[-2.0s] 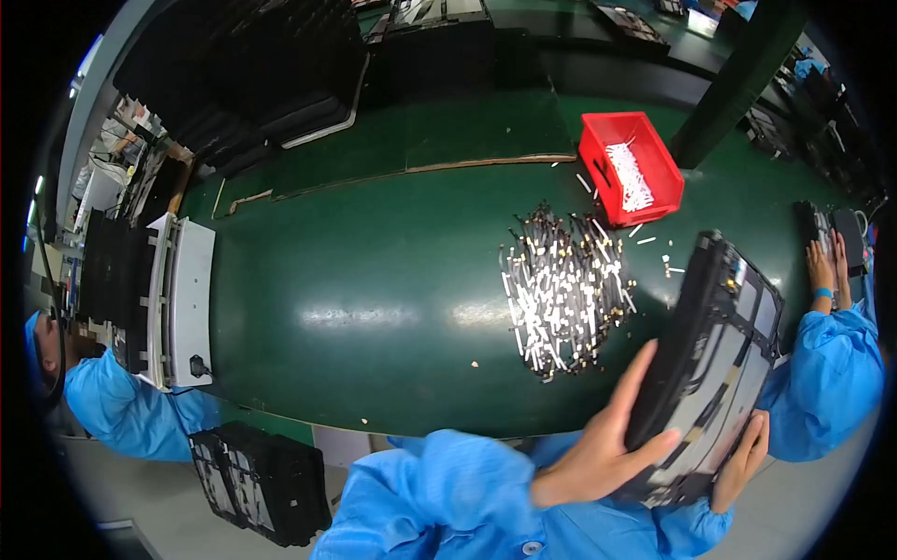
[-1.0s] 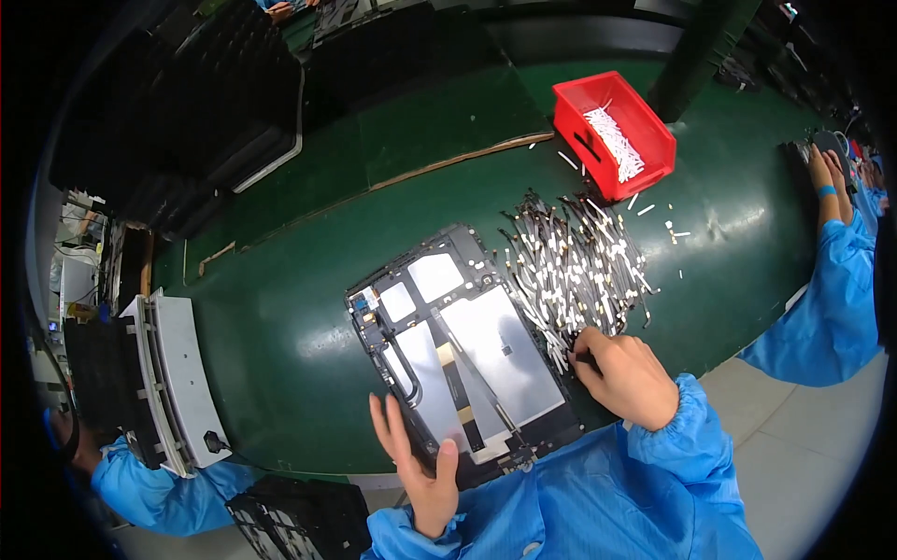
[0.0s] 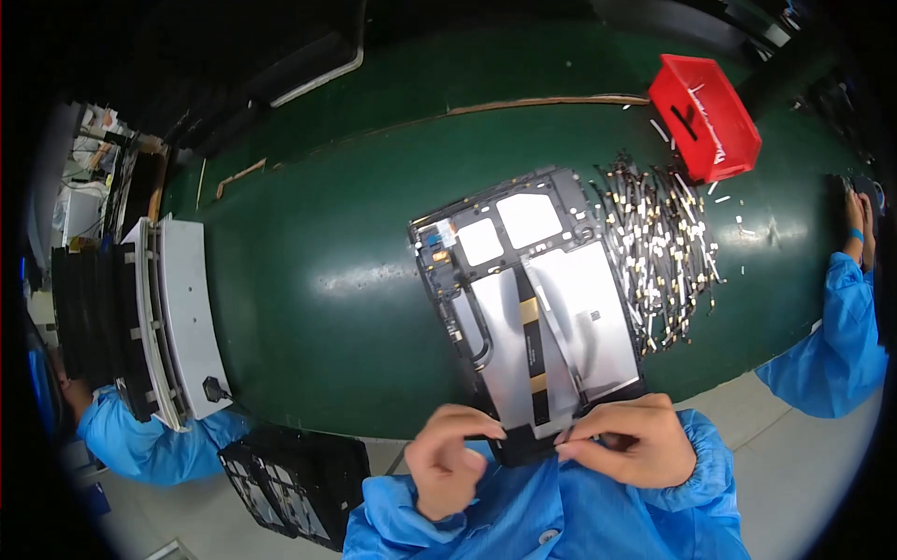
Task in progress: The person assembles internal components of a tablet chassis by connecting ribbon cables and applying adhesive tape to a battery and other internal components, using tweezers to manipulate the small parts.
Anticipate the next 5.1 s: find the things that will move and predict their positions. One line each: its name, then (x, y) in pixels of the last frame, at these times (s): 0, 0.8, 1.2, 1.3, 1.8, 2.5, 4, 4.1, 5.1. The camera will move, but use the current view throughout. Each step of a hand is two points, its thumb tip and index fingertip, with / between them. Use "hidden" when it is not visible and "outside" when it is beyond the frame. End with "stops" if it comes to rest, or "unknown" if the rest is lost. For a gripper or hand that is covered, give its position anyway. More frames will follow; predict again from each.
thin black ribbon cable: (582, 431) (598, 408) (599, 409) (599, 407) (596, 403) (595, 385) (550, 352) (550, 353) (520, 348)
left hand: (476, 453)/(489, 421) (426, 444)/(411, 415) (448, 458)/(434, 428) (434, 471)/(424, 452) (447, 464)/(442, 460) (478, 480)/(497, 431) (488, 415)/(478, 402) (487, 413)/(478, 401) (505, 419)/(488, 418)
right hand: (566, 454)/(567, 440) (556, 447)/(563, 433) (557, 450)/(567, 439) (557, 446)/(567, 435) (554, 445)/(560, 433) (559, 398)/(559, 396) (532, 432)/(530, 413) (532, 434)/(528, 413) (528, 427)/(523, 409)

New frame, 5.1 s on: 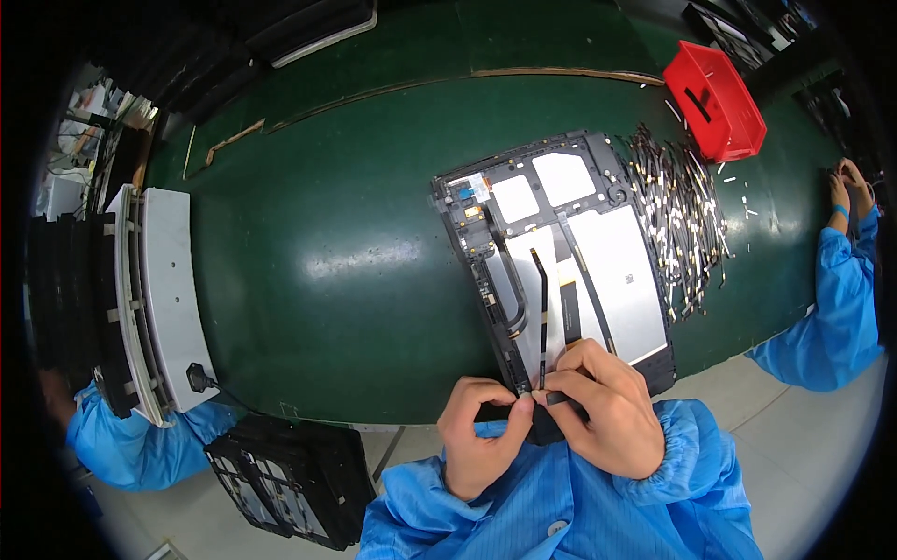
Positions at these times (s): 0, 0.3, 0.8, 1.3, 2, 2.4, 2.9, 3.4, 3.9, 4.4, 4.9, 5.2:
thin black ribbon cable: (544, 319) (547, 398) (530, 425) (537, 455) (512, 452) (545, 376) (541, 371) (542, 385) (544, 357) (543, 359) (542, 314) (539, 313)
left hand: (526, 398)/(509, 398) (523, 397)/(501, 382) (518, 446)/(512, 432) (534, 431)/(532, 410) (533, 405)/(538, 401) (536, 375)/(533, 361) (532, 368)/(526, 358) (538, 371)/(540, 356) (550, 329)/(552, 315) (545, 328)/(550, 316) (550, 335)/(531, 271) (544, 401)/(537, 326)
right hand: (555, 405)/(550, 384) (557, 404)/(551, 386) (535, 418)/(546, 397) (563, 439)/(544, 430) (756, 125)/(760, 107) (567, 391)/(565, 372) (572, 405)/(559, 387) (573, 417)/(557, 394) (575, 418)/(556, 396) (573, 418)/(557, 399) stops

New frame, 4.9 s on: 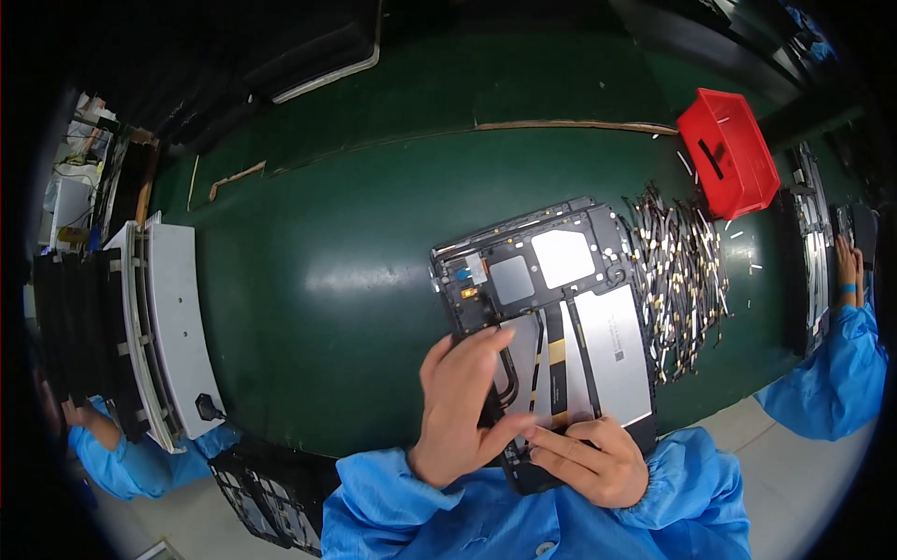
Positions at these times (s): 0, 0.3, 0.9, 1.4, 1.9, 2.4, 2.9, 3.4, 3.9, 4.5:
black tablet chassis with silver panels: (549, 342) (549, 342) (549, 342) (549, 345) (650, 230) outside outside outside stops
left hand: (539, 406)/(525, 347) (529, 463)/(529, 389) (544, 400)/(533, 341) (496, 457)/(458, 388) outside outside (425, 502)/(450, 470) outside outside outside
right hand: (553, 468)/(543, 453) (552, 470)/(546, 456) (520, 511)/(534, 449) (623, 389)/(656, 342) (751, 301)/(741, 230) outside outside outside (656, 369)/(670, 346) (679, 359)/(680, 350)

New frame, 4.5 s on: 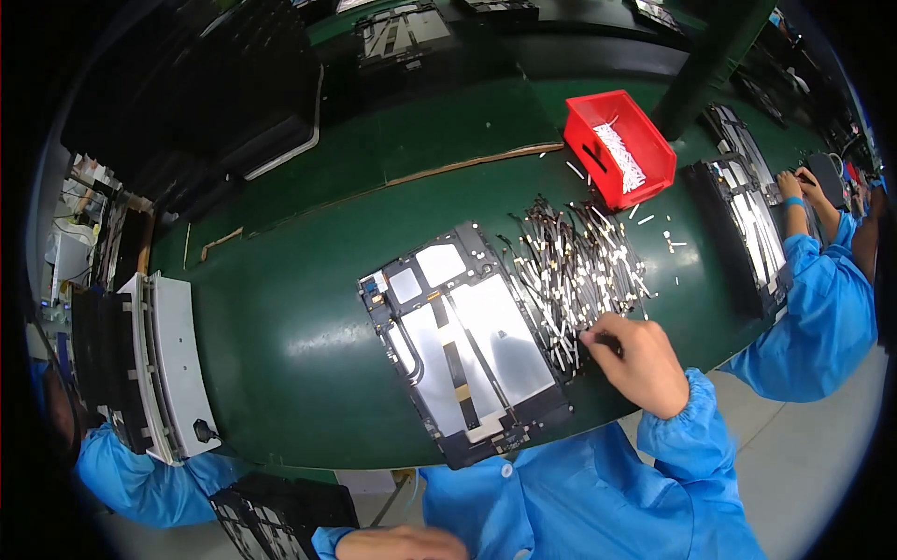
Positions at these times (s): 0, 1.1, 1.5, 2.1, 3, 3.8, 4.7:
thin black ribbon cable: hidden (653, 274) (527, 465) (518, 427) (495, 367) (471, 376) (473, 376)
left hand: outside (541, 476)/(553, 463) (518, 476)/(524, 452) (427, 468)/(430, 440) (435, 437)/(420, 419) (436, 433)/(430, 423) (443, 438)/(437, 426)
right hand: (596, 344)/(597, 336) (672, 315)/(670, 309) (532, 473)/(526, 463) (491, 449)/(491, 437) (469, 431)/(469, 418) (470, 439)/(463, 422) (468, 435)/(461, 420)

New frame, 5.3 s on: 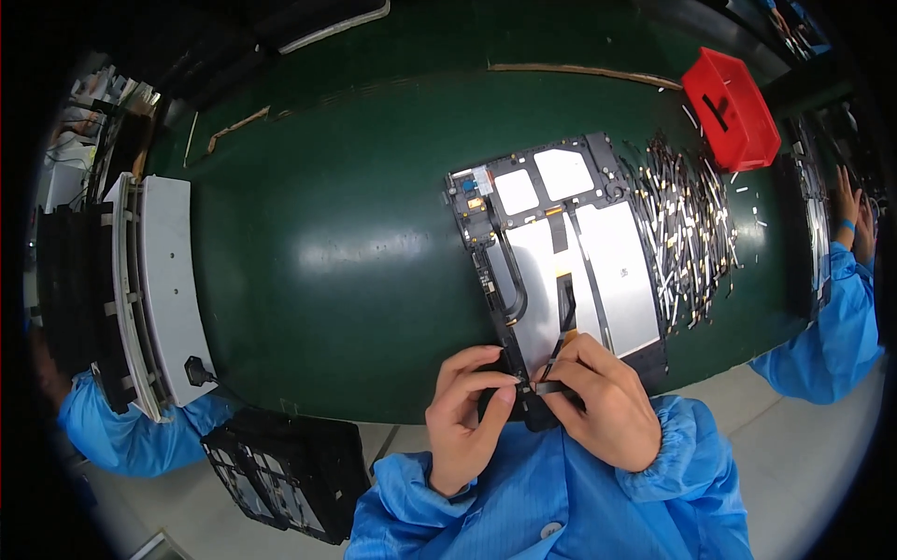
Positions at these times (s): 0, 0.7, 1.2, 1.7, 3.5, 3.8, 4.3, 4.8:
thin black ribbon cable: (565, 329) (605, 324) (611, 341) (578, 308) (549, 305) (544, 304) (547, 315) (544, 308)
left hand: (510, 392)/(513, 378) (513, 394)/(508, 378) (530, 407)/(525, 398) (504, 390)/(498, 375) (513, 444)/(521, 422) (517, 429)/(514, 413) (506, 410)/(497, 395) (533, 439)/(514, 398)

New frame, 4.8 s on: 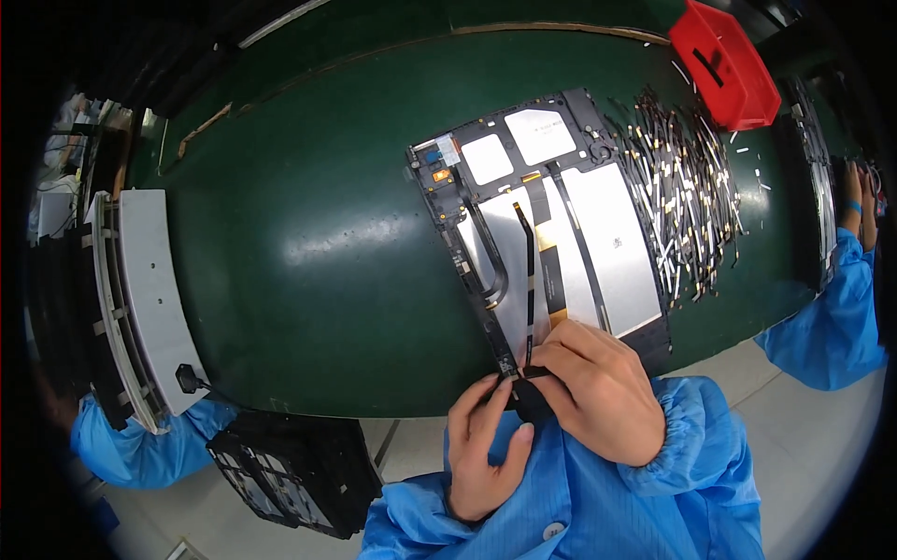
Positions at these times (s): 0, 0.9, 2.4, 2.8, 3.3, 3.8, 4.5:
thin black ribbon cable: (531, 287) (533, 285) (516, 288) (502, 289) (575, 436) (605, 434) (632, 357)
left hand: (529, 428)/(506, 385) (534, 415)/(515, 385) (537, 412)/(497, 397) (536, 412)/(497, 396) (531, 437)/(521, 422) (582, 462)/(574, 462) (528, 384)/(521, 377)
right hand: (539, 381)/(540, 362) (543, 374)/(539, 358) (537, 376)/(539, 361) (537, 374)/(536, 358) (559, 446)/(553, 435) (598, 469)/(600, 456) (643, 351)/(646, 338)

